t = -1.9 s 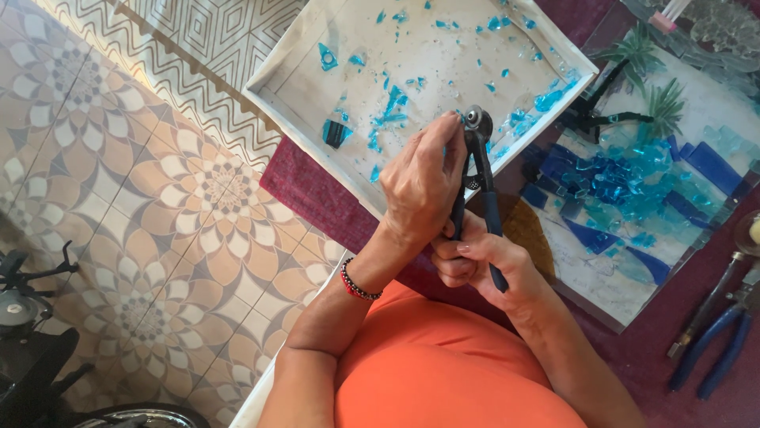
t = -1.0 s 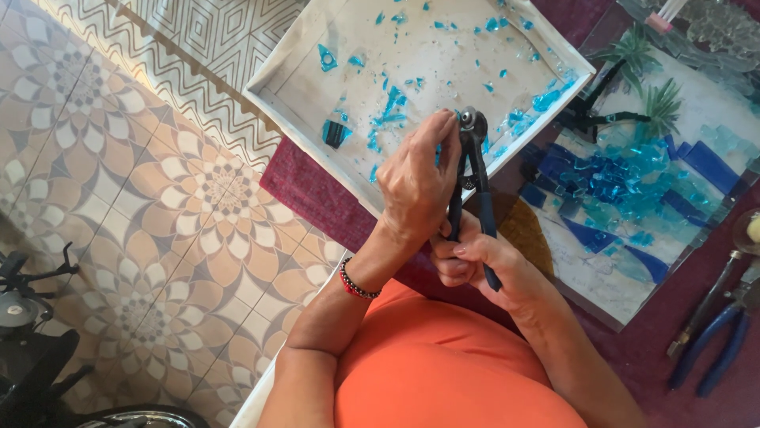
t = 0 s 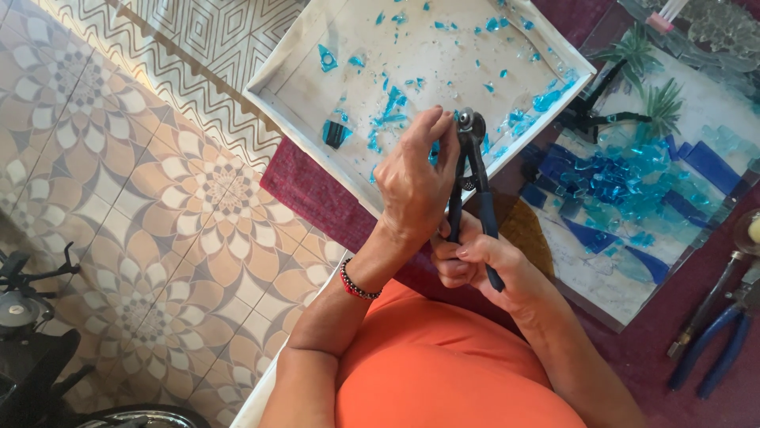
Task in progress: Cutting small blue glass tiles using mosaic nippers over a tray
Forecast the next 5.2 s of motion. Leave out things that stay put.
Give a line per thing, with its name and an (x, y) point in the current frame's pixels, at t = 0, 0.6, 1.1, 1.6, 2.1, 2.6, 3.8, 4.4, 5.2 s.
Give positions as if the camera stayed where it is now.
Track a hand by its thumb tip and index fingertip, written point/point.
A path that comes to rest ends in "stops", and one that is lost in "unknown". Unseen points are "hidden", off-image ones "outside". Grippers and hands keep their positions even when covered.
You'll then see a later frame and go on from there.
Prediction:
tiny blue glass piece: (456, 115) (452, 117) (450, 117) (447, 125) stops
left hand: (448, 123)/(441, 111) (445, 125)/(437, 111) (438, 122)/(402, 90) (436, 127)/(403, 86) (435, 128)/(410, 88) (439, 129)/(424, 94) (436, 126)/(420, 96) (436, 127)/(422, 93) (434, 133)/(409, 100)
right hand: (457, 255)/(443, 230) (455, 252)/(446, 232) (465, 251)/(451, 228) (475, 262)/(447, 238) (469, 262)/(447, 239) (463, 264)/(437, 236) (463, 259)/(449, 236) (460, 256)/(453, 240) (474, 254)/(453, 233)

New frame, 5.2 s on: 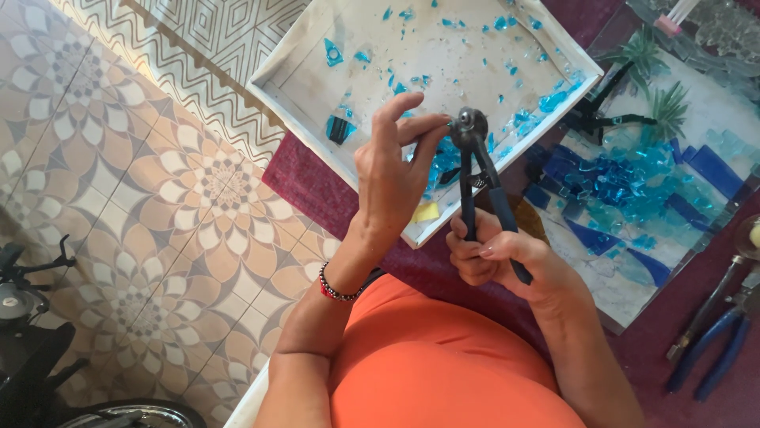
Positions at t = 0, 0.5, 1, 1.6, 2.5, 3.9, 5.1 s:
wheeled mosaic nippers: (477, 178) (514, 185) (700, 259) (726, 270) (631, 213) (586, 221) (576, 209)
tiny blue glass piece: (451, 121) (464, 123) (634, 183) hidden hidden hidden hidden
large turquoise glass shard: hidden hidden (432, 169) (432, 169) hidden (396, 111) hidden
left hand: (442, 130)/(419, 95) (459, 134)/(428, 108) (625, 186)/(632, 165) (664, 170)/(718, 128) (452, 177)/(462, 164) (411, 114)/(423, 97) (446, 133)/(438, 114)
right hand: (479, 253)/(459, 231) (495, 276)/(467, 238) (595, 335)/(599, 279) (646, 309)/(650, 285) (537, 264)/(552, 225) (511, 274)/(519, 244) (511, 267)/(513, 240)

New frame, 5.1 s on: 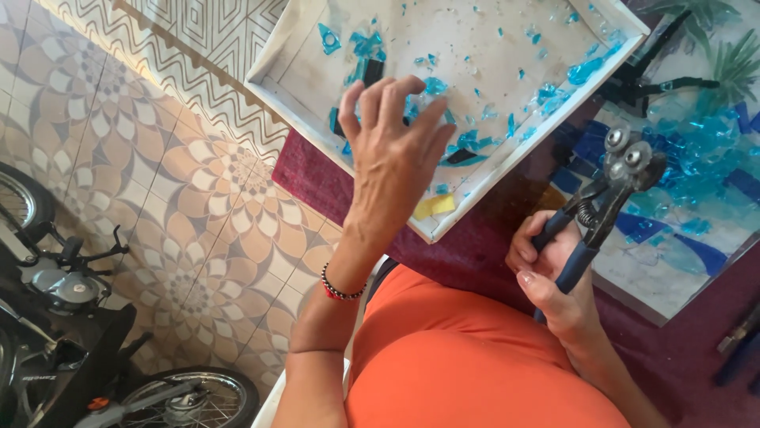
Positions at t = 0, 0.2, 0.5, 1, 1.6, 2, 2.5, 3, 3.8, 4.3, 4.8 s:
wheeled mosaic nippers: (601, 204) (599, 209) (623, 206) (667, 189) (679, 175) (674, 183) (719, 188) (696, 208) (674, 214) (690, 210) (649, 204)
small blue glass chip: hidden hidden hidden hidden hidden outside (625, 7) (572, 99) hidden hidden hidden
left hand: (451, 122)/(440, 102) (451, 127)/(444, 136) (496, 101)/(519, 69) (475, 10)/(497, 1) (449, 12)/outside outside (603, 9)/(605, 2) (561, 100)/(581, 86) (529, 77)/(565, 76) (589, 77)/(589, 68) (500, 52)/(518, 42)
right hand: (526, 269)/(529, 238) (529, 274)/(532, 239) (546, 266)/(548, 232) (579, 246)/(577, 221) (588, 231)/(586, 205) (587, 238)/(584, 209) (611, 245)/(616, 216) (583, 275)/(598, 225) (564, 275)/(581, 227) (587, 262)/(594, 230) (559, 268)/(563, 232)

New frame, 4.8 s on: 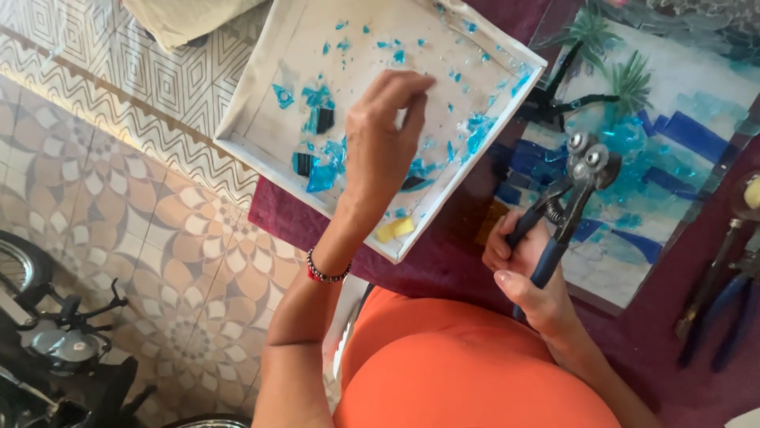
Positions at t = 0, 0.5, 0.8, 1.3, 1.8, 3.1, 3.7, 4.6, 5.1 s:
wheeled mosaic nippers: (566, 206) (568, 213) (556, 212) (504, 213) (488, 224) (486, 221) (486, 219) (460, 205) (483, 205)
small turquoise glass shard: hidden hidden (457, 125) (448, 150) (458, 155) (470, 164) (467, 160) (447, 141) (437, 131)
left hand: (422, 93)/(434, 84) (470, 151)/(468, 134) (453, 135)/(450, 134) (435, 160)/(438, 149) (452, 162)/(455, 143) (466, 168)/(472, 153) (463, 167)/(469, 150) (412, 123)/(458, 121) (416, 135)/(437, 101)
right hand: (501, 270)/(504, 238) (501, 272)/(504, 242) (491, 281)/(499, 239) (466, 291)/(463, 246) (468, 305)/(455, 259) (476, 303)/(454, 267) (472, 291)/(463, 273) (447, 274)/(448, 261) (470, 277)/(456, 251)

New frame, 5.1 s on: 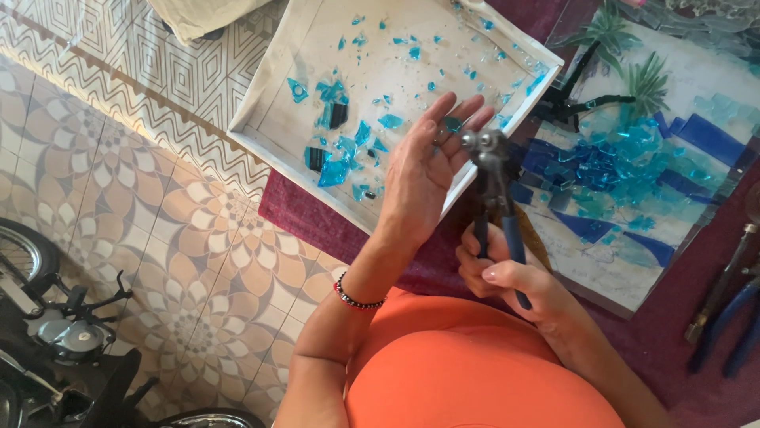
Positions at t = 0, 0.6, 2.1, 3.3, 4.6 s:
small turquoise glass shard: (451, 124) hidden (462, 133) (472, 145) (464, 151)
left hand: (430, 128)/(452, 94) (458, 121)/(467, 108) (472, 147)/(464, 111) (466, 150)/(475, 132) (466, 159)/(465, 123)
right hand: (480, 272)/(466, 246) (485, 275)/(474, 245) (476, 271)/(468, 246) (476, 298)/(451, 254) (481, 287)/(463, 261)

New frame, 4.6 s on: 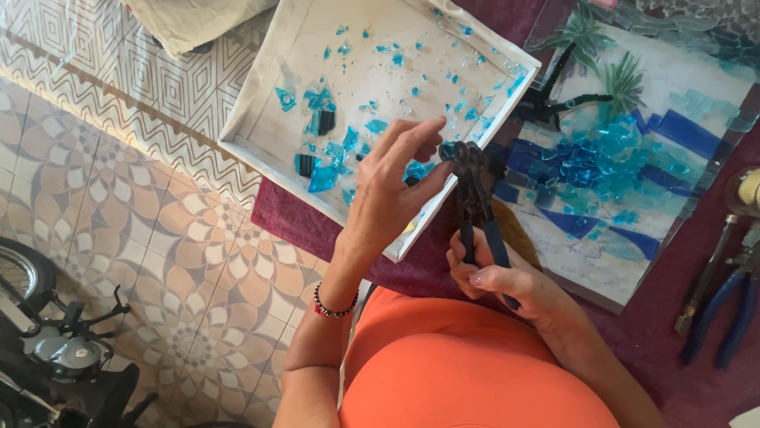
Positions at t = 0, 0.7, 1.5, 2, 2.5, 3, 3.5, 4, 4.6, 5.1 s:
left hand: (449, 159)/(445, 123) (445, 159)/(445, 144) (441, 159)/(442, 144) (441, 160)/(442, 143) (439, 161)/(443, 144) (435, 162)/(439, 144) (436, 163)/(440, 144) (437, 156)/(437, 137) (426, 149)/(432, 121) (445, 156)/(449, 132)
right hand: (470, 284)/(452, 260) (467, 284)/(448, 259) (466, 282)/(454, 261) (469, 283)/(453, 260) (466, 278)/(457, 263) (467, 285)/(448, 260) (467, 278)/(457, 263) (476, 276)/(467, 249) stops

